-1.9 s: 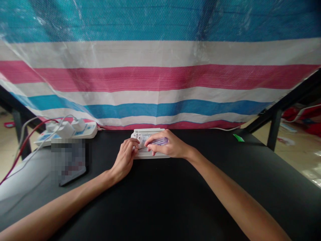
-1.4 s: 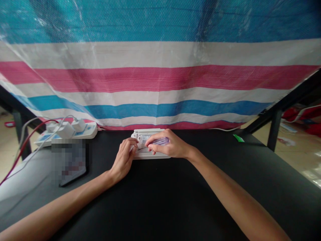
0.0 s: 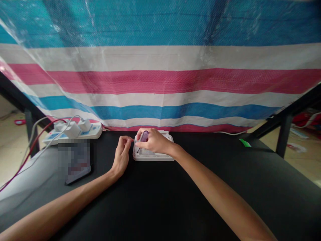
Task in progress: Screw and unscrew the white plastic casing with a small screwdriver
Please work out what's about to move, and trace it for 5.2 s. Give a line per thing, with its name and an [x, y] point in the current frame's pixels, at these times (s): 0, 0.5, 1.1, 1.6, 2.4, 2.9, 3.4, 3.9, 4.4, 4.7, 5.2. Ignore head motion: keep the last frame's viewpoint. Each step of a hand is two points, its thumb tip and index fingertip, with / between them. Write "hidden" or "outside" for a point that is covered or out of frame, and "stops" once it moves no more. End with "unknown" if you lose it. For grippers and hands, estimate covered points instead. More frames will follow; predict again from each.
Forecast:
small purple-handled screwdriver: [143, 139] [138, 137] [138, 138] [136, 144] [136, 145] [137, 144] [137, 144] [137, 143] stops
left hand: [130, 139]/[131, 141] [132, 139]/[133, 142] [141, 137]/[137, 130] [136, 135]/[138, 132] [137, 135]/[139, 133] [143, 138]/[145, 134] [140, 136]/[142, 131] [137, 135]/[143, 133] [139, 136]/[141, 130] [137, 136]/[142, 131] [140, 136]/[142, 131]
right hand: [136, 145]/[138, 142] [135, 137]/[139, 136] [160, 135]/[160, 140] [160, 144]/[157, 141] [160, 145]/[156, 141] [160, 145]/[156, 141] [160, 145]/[156, 141] [164, 141]/[161, 138] stops

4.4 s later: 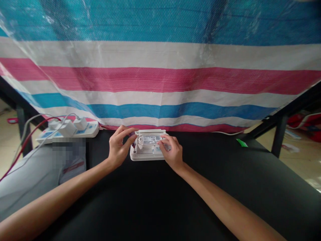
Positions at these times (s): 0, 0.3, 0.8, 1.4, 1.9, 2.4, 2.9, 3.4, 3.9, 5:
right hand: [161, 141]/[159, 137] [162, 142]/[159, 138] [161, 142]/[159, 139] [165, 138]/[163, 135] [169, 134]/[166, 131] [167, 135]/[164, 131] [165, 136]/[162, 132] [164, 137]/[162, 132] [166, 136]/[163, 134] [164, 145]/[160, 140]

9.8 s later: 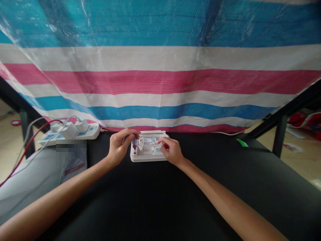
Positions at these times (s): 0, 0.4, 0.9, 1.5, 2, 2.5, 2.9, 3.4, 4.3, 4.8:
left hand: [134, 134]/[140, 135] [136, 135]/[140, 134] [136, 135]/[139, 134] [137, 136]/[140, 136] [136, 136]/[141, 134] [136, 135]/[140, 136] [138, 138]/[141, 135] stops

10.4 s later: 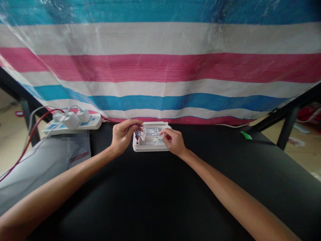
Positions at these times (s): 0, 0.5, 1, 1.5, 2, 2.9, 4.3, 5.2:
small purple-handled screwdriver: [137, 133] [136, 134] [136, 133] [135, 133] [137, 132] [136, 115] [135, 120] [136, 120]
left hand: [138, 125]/[143, 125] [138, 126]/[142, 125] [136, 127]/[141, 125] [138, 128]/[141, 124] [140, 133]/[142, 123] [139, 113]/[139, 104] [138, 114]/[139, 109] [140, 114]/[141, 112]

